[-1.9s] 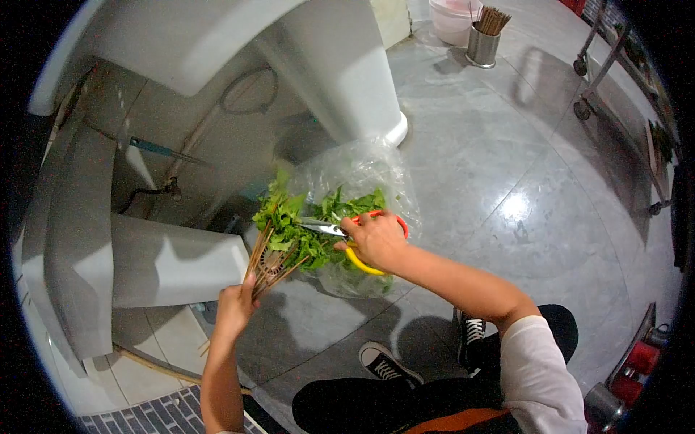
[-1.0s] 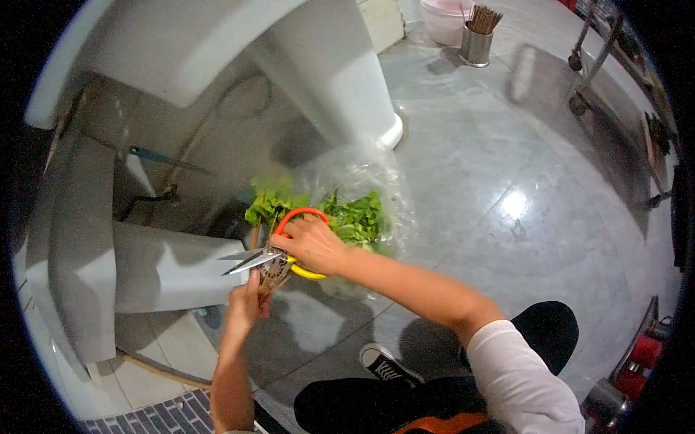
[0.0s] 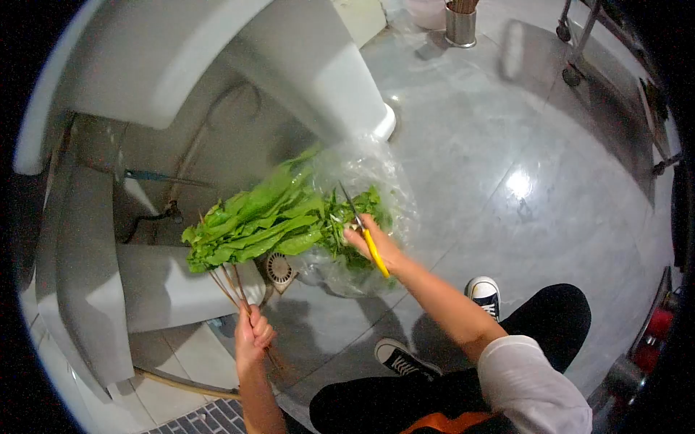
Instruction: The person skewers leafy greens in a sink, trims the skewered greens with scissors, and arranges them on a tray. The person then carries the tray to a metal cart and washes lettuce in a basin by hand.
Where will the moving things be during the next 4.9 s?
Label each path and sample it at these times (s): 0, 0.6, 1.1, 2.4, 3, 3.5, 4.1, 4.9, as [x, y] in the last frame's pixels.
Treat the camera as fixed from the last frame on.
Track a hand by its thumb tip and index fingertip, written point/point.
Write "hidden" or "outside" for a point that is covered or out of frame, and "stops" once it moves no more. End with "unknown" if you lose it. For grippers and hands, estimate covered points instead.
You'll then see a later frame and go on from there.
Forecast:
scissors with red and yellow handles: [364, 231] [346, 239] [322, 261] [330, 244] [346, 237] [345, 261] [341, 249] [337, 231]
bunch of skewered leafy greens: [250, 228] [243, 228] [244, 226] [252, 220] [257, 221] [257, 225] [262, 223] [265, 223]
left hand: [240, 303]/[253, 323] [244, 295]/[258, 310] [244, 291]/[262, 309] [249, 293]/[263, 306] [251, 298]/[265, 316] [250, 302]/[260, 319] [253, 305]/[264, 322] [252, 310]/[262, 330]
right hand: [347, 235]/[356, 226] [325, 245]/[338, 238] [310, 241]/[310, 268] [320, 224]/[314, 252] [334, 210]/[334, 238] [335, 247]/[331, 263] [330, 224]/[327, 251] [317, 212]/[318, 228]

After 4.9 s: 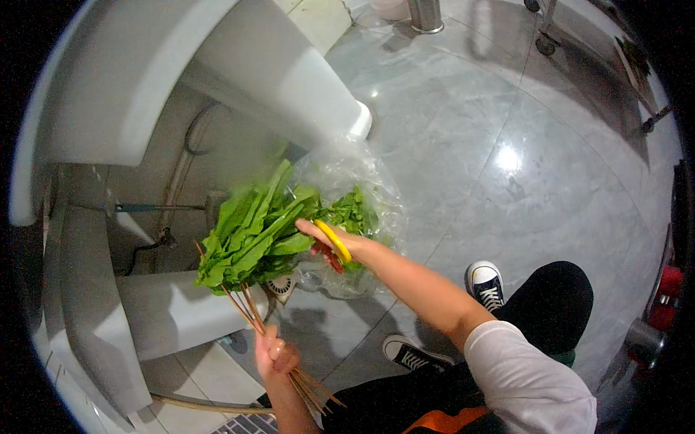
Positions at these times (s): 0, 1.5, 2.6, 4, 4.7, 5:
scissors with red and yellow handles: [324, 239] [351, 240] [371, 241] [334, 230] [315, 199] [332, 179]
bunch of skewered leafy greens: [252, 241] [251, 267] [301, 279] [301, 291] [305, 271] [292, 263]
left hand: [253, 326]/[264, 345] [251, 339]/[267, 358] [275, 345]/[272, 351] [279, 359]/[278, 362] [294, 345]/[305, 351] [294, 341]/[302, 346]
right hand: [299, 223]/[305, 238] [333, 236]/[340, 248] [358, 252]/[362, 241] [316, 236]/[340, 243] [300, 212]/[304, 194] [315, 195]/[317, 186]

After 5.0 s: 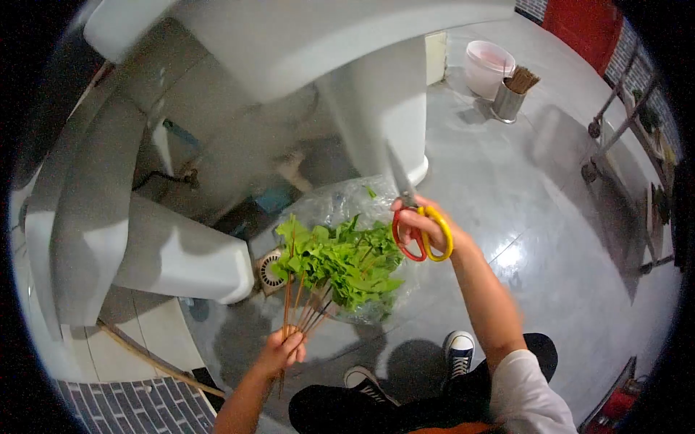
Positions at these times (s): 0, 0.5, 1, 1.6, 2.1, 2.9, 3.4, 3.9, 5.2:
scissors with red and yellow handles: [414, 214] [413, 252] [371, 256] [370, 273] [381, 286] [384, 276] [380, 281] [369, 285] [377, 275]
bunch of skewered leafy greens: [329, 266] [304, 252] [297, 257] [288, 265] [290, 270] [272, 270] [270, 269] [272, 266] [276, 263]
left hand: [299, 336]/[303, 343] [284, 323]/[292, 327] [279, 326]/[286, 332] [274, 334]/[279, 338] [274, 336]/[278, 342] [268, 342]/[269, 344] [268, 341]/[269, 344] [276, 341]/[277, 342] [273, 336]/[274, 338]
right hand: [397, 220]/[396, 213] [386, 251]/[396, 227] [361, 279]/[373, 247] [358, 287]/[372, 264] [366, 294]/[384, 269] [388, 283]/[385, 266] [387, 290]/[383, 273] [367, 297]/[372, 275] [362, 290]/[380, 261]

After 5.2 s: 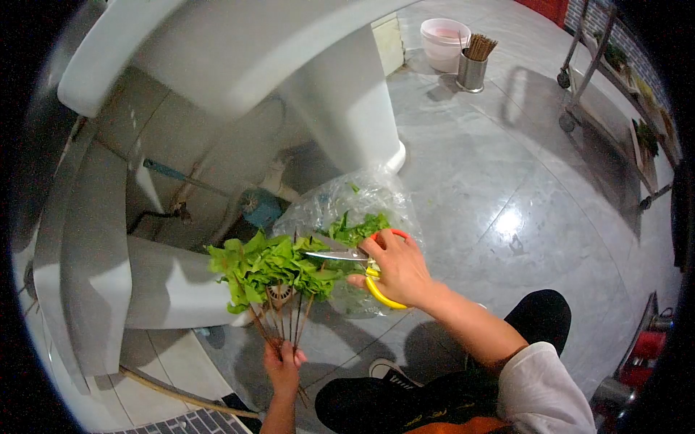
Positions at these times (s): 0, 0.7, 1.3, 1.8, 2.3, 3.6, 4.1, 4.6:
scissors with red and yellow handles: [368, 261] [368, 244] [374, 253] [384, 250] [388, 247] hidden hidden outside
bunch of skewered leafy greens: [274, 271] [281, 271] [285, 273] [289, 275] [292, 271] hidden hidden hidden
right hand: [357, 278]/[369, 248] [365, 261]/[370, 236] [370, 263]/[378, 243] [367, 260]/[378, 246] [369, 251]/[386, 240] unknown

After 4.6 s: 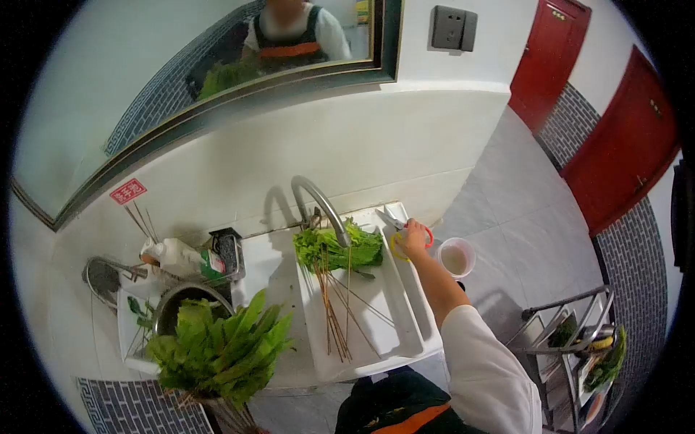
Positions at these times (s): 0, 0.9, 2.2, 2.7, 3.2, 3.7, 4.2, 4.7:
bunch of skewered leafy greens: [219, 356] [388, 302] [343, 256] [339, 253] [349, 253] stops
white rectangular tray: [353, 304] [353, 304] [365, 310] [361, 306] [365, 306] [364, 324] [371, 339] [401, 372]
left hand: outside/[261, 433] [348, 374]/[349, 369] [341, 303]/[323, 290] [340, 299]/[316, 287] [341, 313]/[315, 295] [309, 343]/[304, 336] [352, 353]/[337, 330] [395, 378]/[392, 355]
right hand: [396, 240]/[406, 225] [431, 297]/[406, 246] [399, 303]/[411, 284] [403, 311]/[414, 303] [408, 305]/[417, 302] [415, 329]/[421, 328] [416, 349]/[423, 348] [448, 391]/[451, 390]

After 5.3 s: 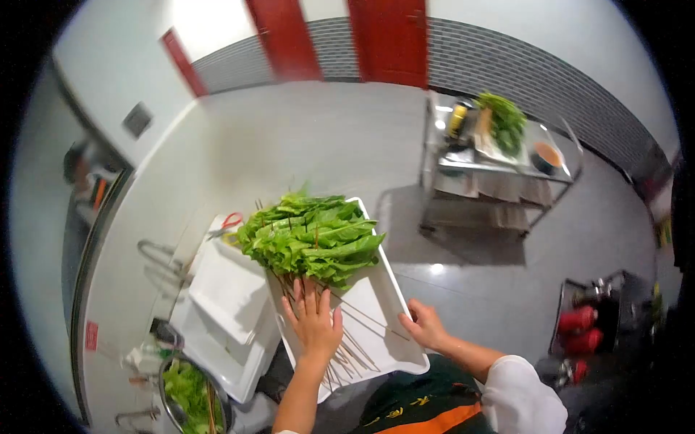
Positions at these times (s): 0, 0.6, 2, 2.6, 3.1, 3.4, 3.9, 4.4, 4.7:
white rectangular tray: [342, 306] [465, 282] [435, 228] [445, 210] hidden hidden hidden hidden hidden
left hand: [338, 311]/[326, 294] [462, 293]/[465, 279] [411, 249]/[408, 245] [422, 223]/[418, 218] [414, 273]/[411, 262] [348, 357]/[336, 355] [292, 431]/[286, 430] [173, 411]/[164, 408] [176, 411]/[174, 408]
right hand: [400, 317]/[406, 316] [487, 303]/[489, 305] [456, 238]/[460, 241] [465, 219]/[468, 218] [467, 269]/[465, 265] [446, 249]/[436, 241] [232, 326]/[224, 315] [154, 361]/[148, 358] [130, 350]/[126, 349]

